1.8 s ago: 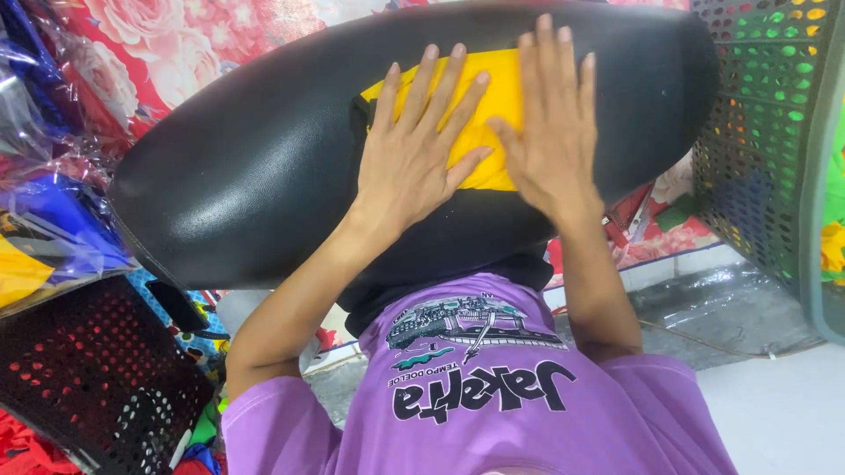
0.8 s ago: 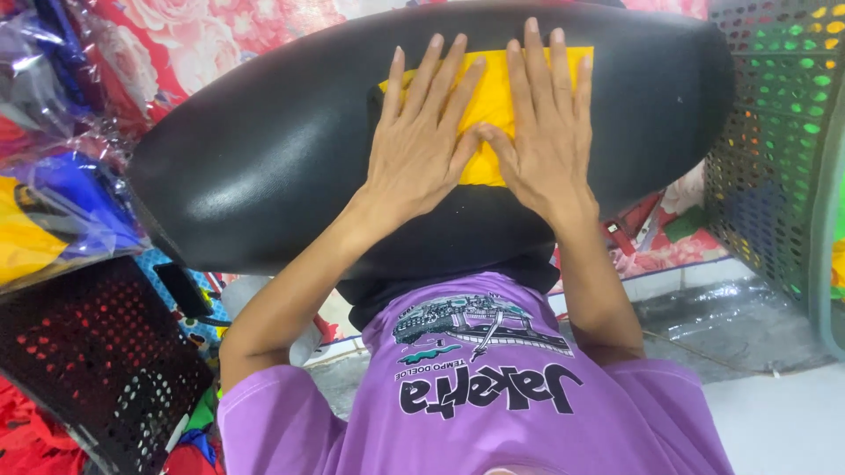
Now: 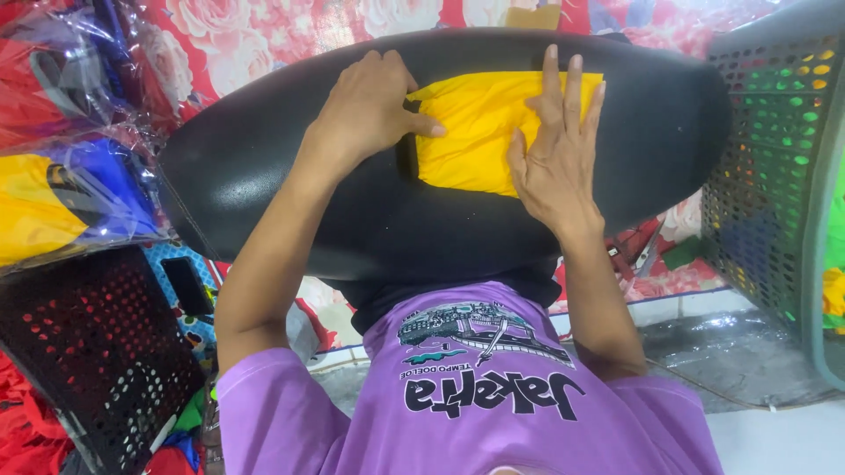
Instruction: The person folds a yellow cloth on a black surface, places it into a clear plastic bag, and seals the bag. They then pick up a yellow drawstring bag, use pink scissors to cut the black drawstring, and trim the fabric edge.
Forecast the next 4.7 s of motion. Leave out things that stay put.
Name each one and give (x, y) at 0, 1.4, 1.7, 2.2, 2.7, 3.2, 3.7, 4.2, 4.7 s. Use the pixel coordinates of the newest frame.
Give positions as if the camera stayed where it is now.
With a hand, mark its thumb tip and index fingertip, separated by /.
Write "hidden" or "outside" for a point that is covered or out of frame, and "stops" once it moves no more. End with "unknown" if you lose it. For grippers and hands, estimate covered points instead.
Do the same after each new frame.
yellow cloth with black trim: (496, 132) (454, 118) (457, 130) (457, 132) (456, 131) (459, 128) (456, 130) (458, 136) (470, 139)
left hand: (432, 128)/(416, 96) (497, 243)/(516, 218) (405, 172)/(395, 151) (377, 89)/(383, 85) (366, 66)/(378, 69) (363, 56)/(377, 69) (369, 59)/(380, 58) (355, 77)/(363, 76) (355, 106)/(359, 105)
right hand: (512, 124)/(522, 70) (512, 196)/(497, 196) (516, 195)/(499, 172) (510, 192)/(494, 168) (514, 190)/(497, 168) (512, 189)/(495, 166) (515, 191)/(498, 167) (525, 185)/(512, 165) (539, 183)/(536, 159)

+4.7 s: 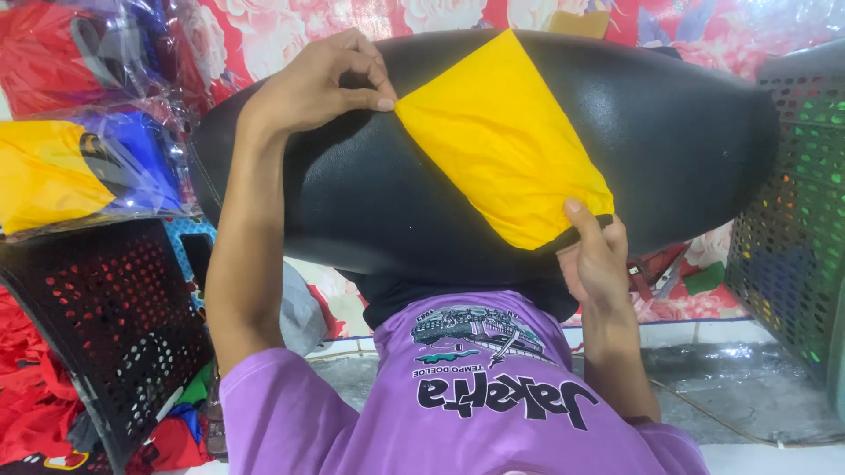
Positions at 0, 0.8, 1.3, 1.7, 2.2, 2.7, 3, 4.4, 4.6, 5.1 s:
yellow cloth with black trim: (503, 145) (508, 145) (488, 138) (487, 128) (489, 123) (487, 124) (497, 131) (488, 130) stops
left hand: (389, 100)/(393, 101) (432, 120)/(407, 121) (482, 24)/(475, 42) (566, 186)/(595, 132) (558, 229)/(612, 163) (556, 195)/(592, 122) (513, 126)/(537, 64) (377, 35)/(378, 3) (374, 26)/outside (393, 18)/outside
right hand: (571, 198)/(569, 171) (582, 197)/(586, 165) (566, 191)/(572, 162) (565, 178)/(597, 158) (589, 186)/(614, 161) (510, 205)/(576, 146) (503, 188)/(553, 137) unknown

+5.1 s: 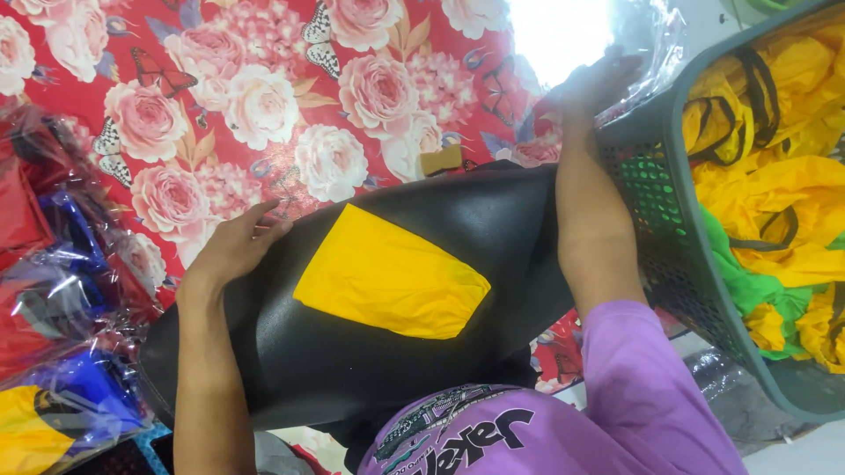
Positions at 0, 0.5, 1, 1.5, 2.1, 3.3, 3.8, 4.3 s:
clear plastic bag: hidden hidden hidden hidden hidden (571, 20) (500, 13) (132, 184)
left hand: (287, 223)/(279, 204) (284, 225)/(277, 203) (285, 226)/(277, 203) (282, 226)/(275, 203) (282, 224)/(273, 201) (275, 225)/(268, 205) (268, 193)/(261, 162) (71, 201)/(86, 154)
right hand: (554, 94)/(622, 54) (637, 68)/(633, 71) (599, 57)/(621, 29) (556, 71)/(550, 51) (540, 79)/(561, 74) (605, 11)/(605, 4) outside/(474, 8) (177, 232)/(158, 228)

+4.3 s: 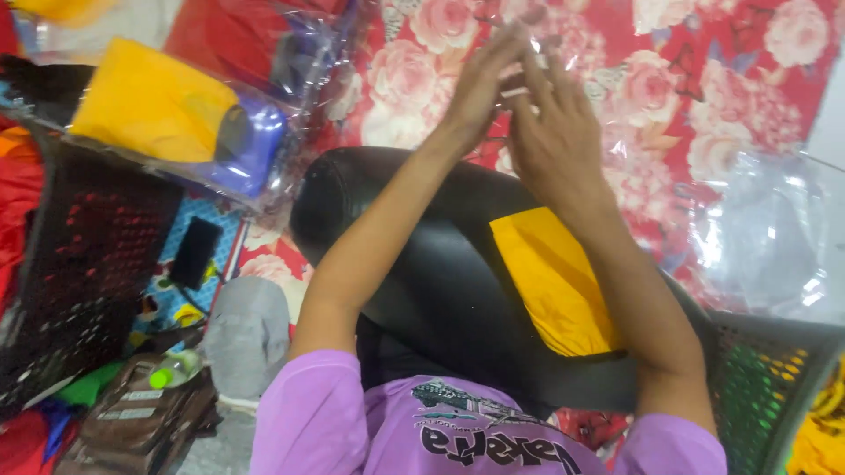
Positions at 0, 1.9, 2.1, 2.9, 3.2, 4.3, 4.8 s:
clear plastic bag: (554, 66) (478, 124) (482, 125) (454, 164) (451, 164) (433, 188) (474, 192)
right hand: (518, 116)/(520, 103) (505, 167)/(510, 171) (518, 153)/(525, 157) (440, 153)/(470, 170) (426, 155)/(457, 173) (416, 256)/(437, 171) (429, 230)/(420, 189)

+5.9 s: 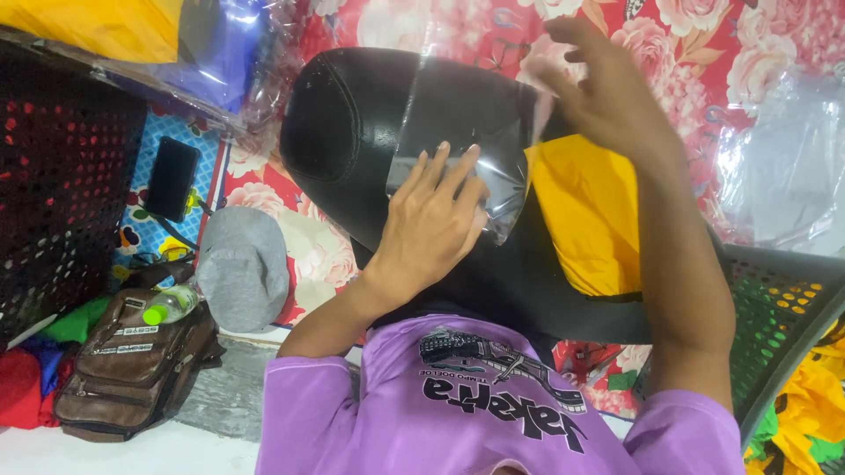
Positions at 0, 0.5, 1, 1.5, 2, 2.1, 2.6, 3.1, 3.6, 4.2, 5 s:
clear plastic bag: (467, 135) (465, 151) (471, 148) (460, 141) (442, 138) (441, 137) (446, 141) (444, 140) (443, 141) (441, 142) (440, 148)
left hand: (474, 206)/(475, 197) (477, 223)/(485, 211) (472, 225)/(481, 214) (449, 189)/(466, 177) (422, 184)/(443, 175) (423, 187)/(445, 182) (473, 209)/(487, 198) (477, 218)/(492, 205) (474, 222)/(487, 216) (528, 250)/(518, 243) (603, 322)/(603, 283)
right hand: (530, 69)/(540, 31) (472, 69)/(474, 41) (480, 72)/(483, 72) (456, 74)/(466, 46) (515, 71)/(527, 67) (507, 83)/(517, 59) (486, 66)/(493, 36) (443, 80)/(434, 52) (433, 92)/(425, 56) (599, 158)/(608, 112) (635, 284)/(668, 257)

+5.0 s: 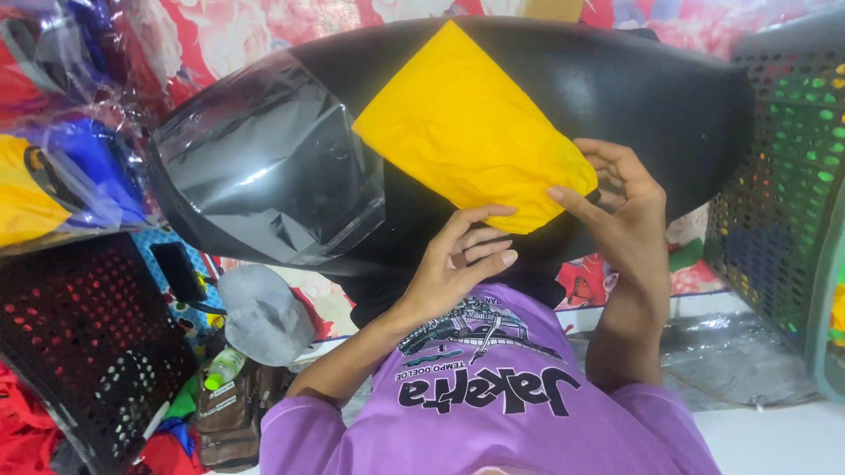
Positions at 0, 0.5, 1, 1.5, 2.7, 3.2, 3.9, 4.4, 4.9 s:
yellow cloth with black trim: (470, 132) (507, 148) (554, 152) (515, 236) (544, 184) (472, 231) (457, 194) (471, 179) (466, 204)
clear plastic bag: (271, 161) (271, 161) (271, 161) (271, 161) (277, 175) (261, 156) (300, 124) (308, 110) (308, 106)
left hand: (515, 261)/(507, 212) (539, 279)/(542, 212) (465, 265)/(474, 240) (435, 262)/(453, 220) (317, 238)/(312, 250) (263, 229)/(273, 222) (297, 211)/(320, 202) (315, 182)/(303, 168) (317, 168)/(300, 150)
right hand: (548, 195)/(578, 141) (565, 209)/(596, 175) (611, 191)/(632, 148) (597, 249)/(601, 198) (594, 226)/(611, 188) (538, 247)/(536, 219) (520, 229)/(519, 192) (538, 217)/(541, 178) (535, 233)/(533, 193)

